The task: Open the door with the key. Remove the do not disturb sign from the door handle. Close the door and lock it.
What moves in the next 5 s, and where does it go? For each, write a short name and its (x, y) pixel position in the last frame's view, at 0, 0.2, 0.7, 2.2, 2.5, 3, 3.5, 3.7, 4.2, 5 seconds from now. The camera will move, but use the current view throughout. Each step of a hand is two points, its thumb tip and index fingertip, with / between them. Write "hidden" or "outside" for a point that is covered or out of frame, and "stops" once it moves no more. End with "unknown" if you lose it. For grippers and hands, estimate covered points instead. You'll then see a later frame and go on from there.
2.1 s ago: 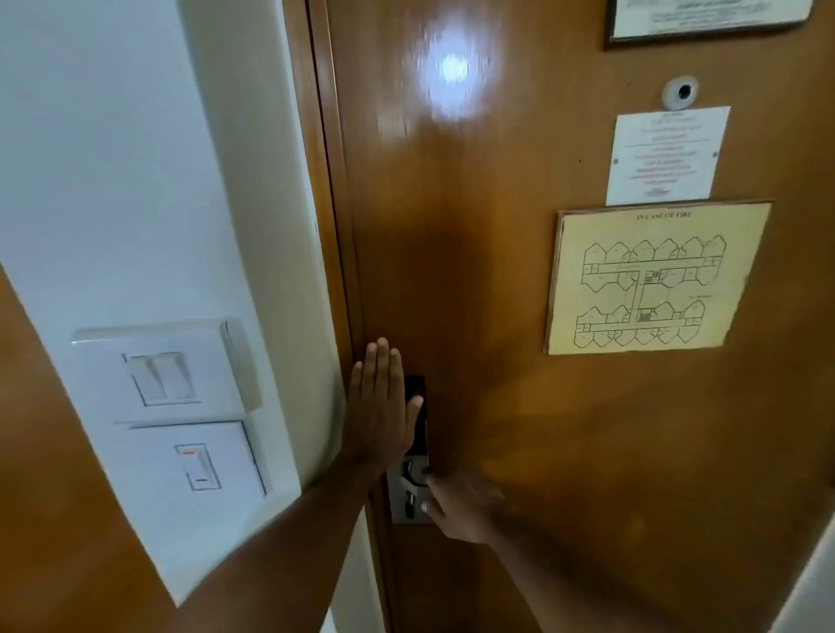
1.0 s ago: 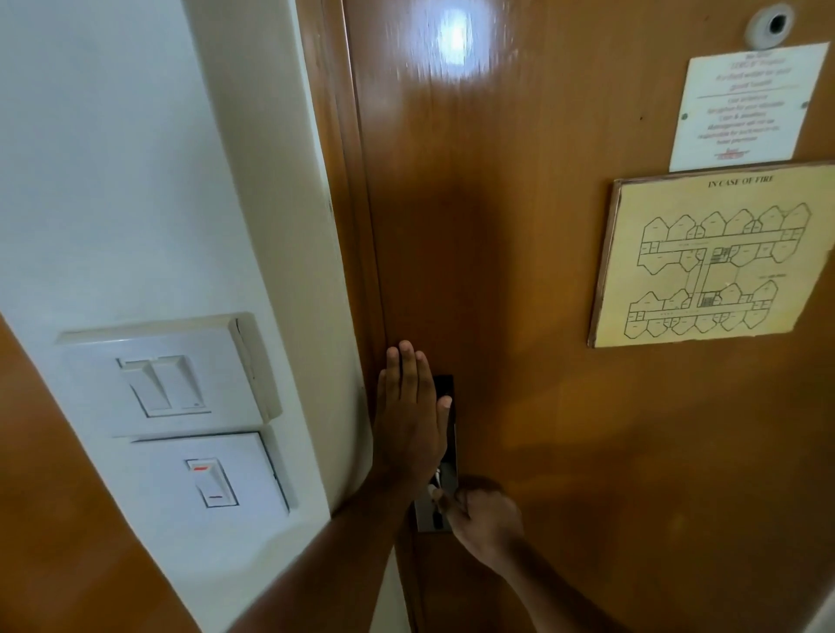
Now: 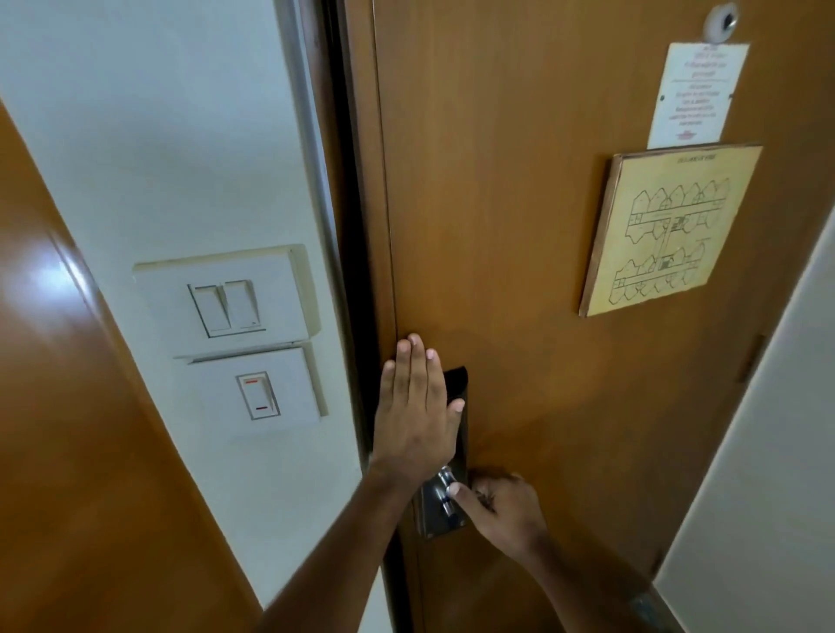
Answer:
wooden door with peephole and notices: (574, 313) (600, 325) (650, 349) outside outside outside outside outside (723, 413) (623, 367)
white do not disturb sign: hidden hidden hidden outside outside outside (689, 632) (623, 583) (434, 496) (337, 474)
left hand: (453, 394)/(422, 345) (468, 405)/(440, 344) (612, 551)/(578, 469) outside/(694, 604) outside outside (645, 561)/(658, 584) (577, 532)/(587, 539) (401, 472)/(401, 463) (302, 476)/(301, 468)
right hand: (453, 484)/(491, 516) (478, 516)/(523, 549) (588, 599)/outside outside outside outside outside outside outside (500, 571)/(554, 589)

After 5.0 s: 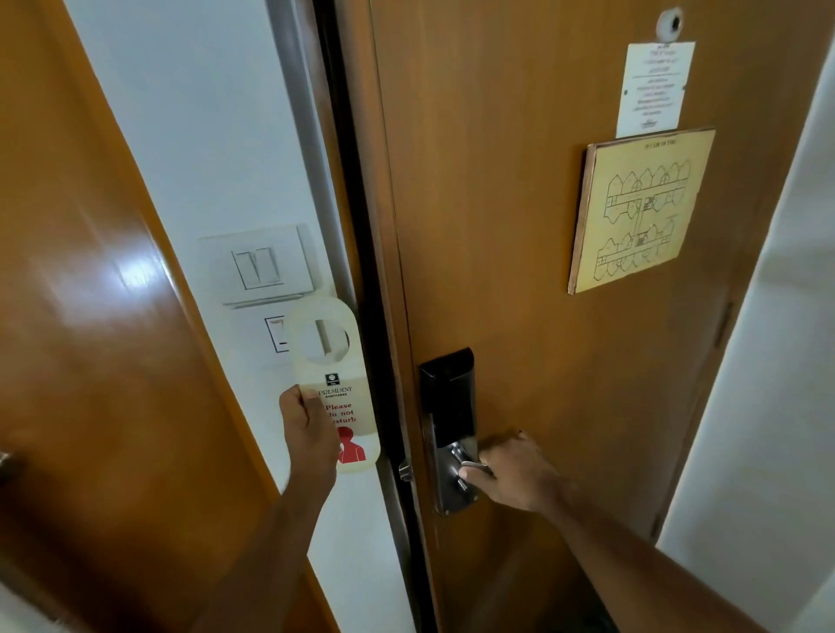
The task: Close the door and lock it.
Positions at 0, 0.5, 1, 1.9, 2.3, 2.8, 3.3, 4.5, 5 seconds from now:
wooden door with peephole and notices: (555, 313) (538, 305) (528, 296) (521, 296) (520, 293) (517, 293) (513, 287) (511, 280) (511, 277)
white do not disturb sign: (333, 385) (343, 366) (335, 363) (328, 358) stops
left hand: (311, 391)/(310, 387) (322, 377)/(323, 374) (316, 377)/(314, 374) (301, 370)/(300, 369) stops
right hand: (458, 467)/(498, 479) (432, 431)/(465, 449) (419, 408)/(448, 427) (413, 391)/(437, 412) (410, 384)/(431, 405) (407, 376)/(427, 397) (405, 372)/(424, 393) stops

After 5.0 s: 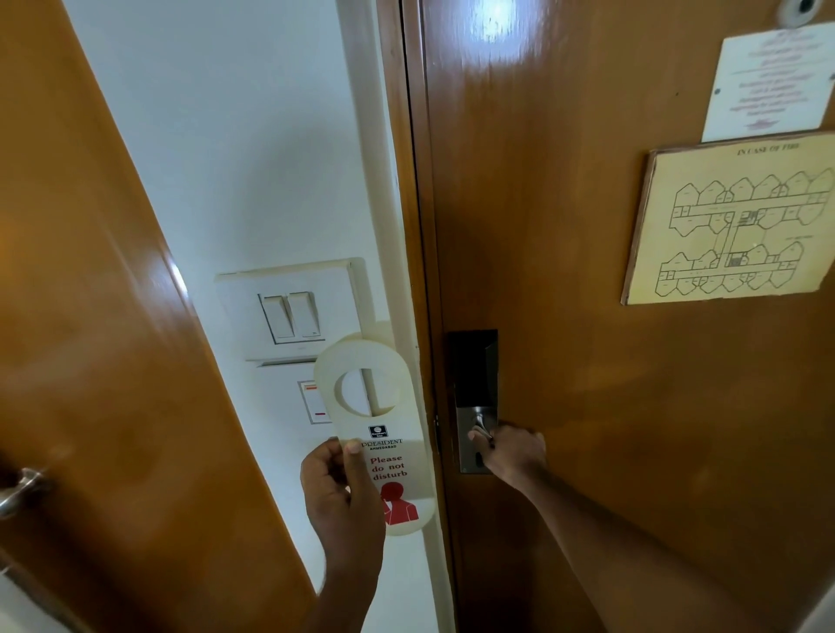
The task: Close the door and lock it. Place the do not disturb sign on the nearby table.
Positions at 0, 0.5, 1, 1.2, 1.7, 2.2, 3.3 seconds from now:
wooden door with peephole and notices: (620, 320) (629, 318) (653, 342) stops
white do not disturb sign: (377, 436) (380, 438) (435, 439) (486, 453) outside hidden hidden
left hand: (348, 447)/(343, 446) (351, 447)/(347, 444) (407, 450)/(412, 447) (458, 458)/(461, 463) (716, 608)/(717, 604) outside outside
right hand: (470, 428)/(493, 459) (473, 431)/(499, 450) (487, 366)/(459, 376) (525, 400)/(517, 398) outside unknown

